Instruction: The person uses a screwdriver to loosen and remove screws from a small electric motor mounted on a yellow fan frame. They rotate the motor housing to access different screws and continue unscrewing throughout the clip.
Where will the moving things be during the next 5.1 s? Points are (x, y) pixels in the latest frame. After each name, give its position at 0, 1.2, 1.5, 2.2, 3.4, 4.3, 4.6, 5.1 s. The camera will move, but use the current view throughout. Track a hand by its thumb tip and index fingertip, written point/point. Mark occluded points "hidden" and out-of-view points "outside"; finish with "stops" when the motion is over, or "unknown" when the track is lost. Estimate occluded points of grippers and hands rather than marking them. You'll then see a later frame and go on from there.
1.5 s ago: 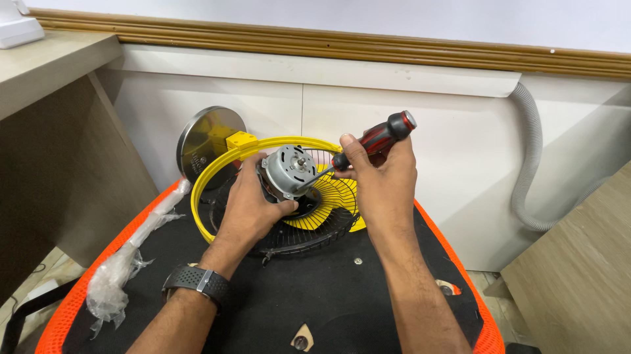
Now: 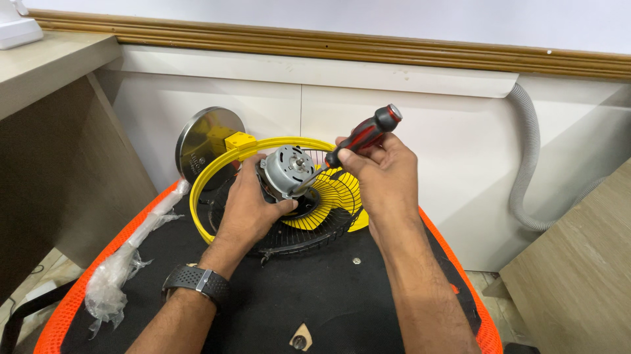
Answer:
red and black screwdriver: (350, 146) (358, 159) (357, 159) (352, 151) (358, 161) (357, 161) (354, 158) (351, 155)
right hand: (341, 153)/(351, 131) (339, 150)/(371, 132) (337, 151)/(369, 134) (331, 149)/(356, 118) (341, 152)/(372, 139) (346, 156)/(364, 152) (344, 156)/(362, 149) (341, 151)/(361, 125)

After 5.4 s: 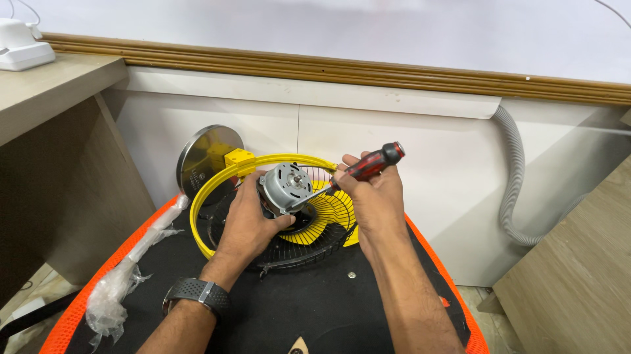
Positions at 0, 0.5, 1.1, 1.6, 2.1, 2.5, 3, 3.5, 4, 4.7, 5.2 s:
red and black screwdriver: (350, 176) (347, 173) (357, 179) (372, 197) (368, 190) (367, 189) (370, 192) (368, 191) (369, 193) (371, 195) (365, 185)
left hand: (292, 220)/(263, 174) (296, 219)/(267, 175) (298, 220)/(268, 170) (297, 217)/(279, 168) (299, 217)/(274, 171) stops
right hand: (337, 170)/(360, 150) (337, 173)/(353, 166) (349, 173)/(359, 153) (378, 186)/(383, 180) (376, 182)/(381, 170) (379, 179)/(384, 166) (377, 188)/(392, 184) (375, 183)/(383, 174) (373, 185)/(387, 184) (374, 180)/(387, 174) (368, 186)/(378, 176)

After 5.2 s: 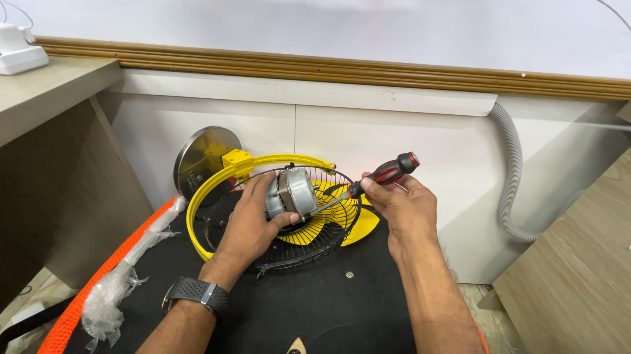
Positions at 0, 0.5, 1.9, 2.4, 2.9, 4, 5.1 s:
red and black screwdriver: (363, 185) (368, 195) (365, 172) (360, 175) (360, 178) (347, 171) (359, 172)
right hand: (367, 185)/(376, 175) (368, 180)/(379, 176) (378, 167)/(392, 162) (373, 170)/(386, 166) (373, 158)/(376, 162) (354, 168)/(364, 157) (367, 162)/(378, 164)

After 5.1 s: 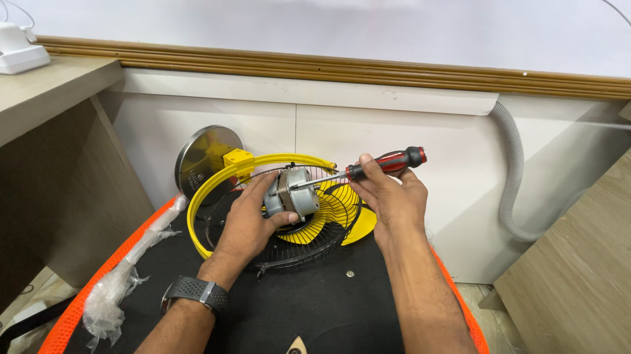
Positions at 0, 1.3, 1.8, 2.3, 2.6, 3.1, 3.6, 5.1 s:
right hand: (367, 160)/(378, 163) (380, 157)/(374, 152) (370, 159)/(371, 163) stops

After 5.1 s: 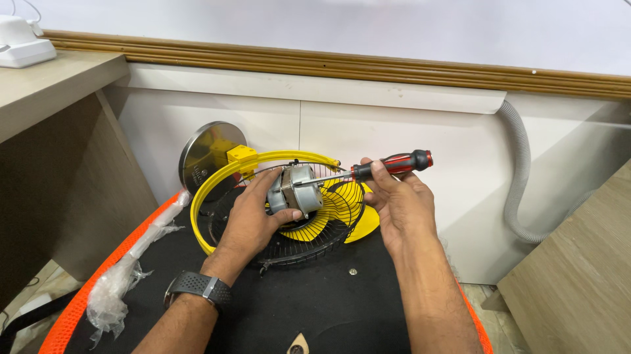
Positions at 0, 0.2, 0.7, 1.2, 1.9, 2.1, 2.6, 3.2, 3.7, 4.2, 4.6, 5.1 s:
right hand: (375, 161)/(377, 163) (375, 161)/(381, 166) (374, 161)/(376, 164) (372, 162)/(377, 167) (377, 162)/(378, 163) (374, 162)/(378, 166) (376, 164)/(381, 165) (373, 159)/(382, 163) (377, 163)/(381, 155) (380, 165)/(389, 156) (378, 161)/(390, 152) (377, 163)/(385, 153)

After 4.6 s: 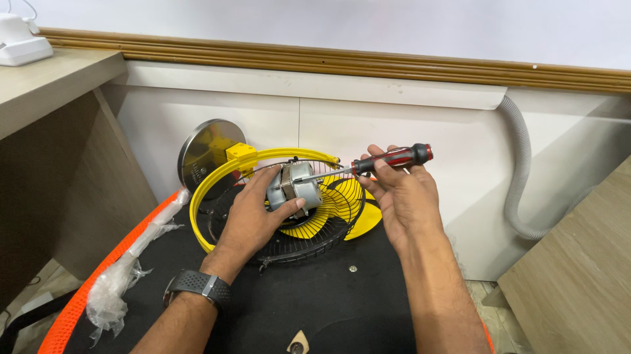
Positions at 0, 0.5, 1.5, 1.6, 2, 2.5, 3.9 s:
right hand: (378, 156)/(390, 147) (377, 158)/(385, 149) (374, 161)/(388, 161) (376, 161)/(388, 152) (377, 159)/(391, 153) (376, 158)/(388, 149) (373, 158)/(387, 155)

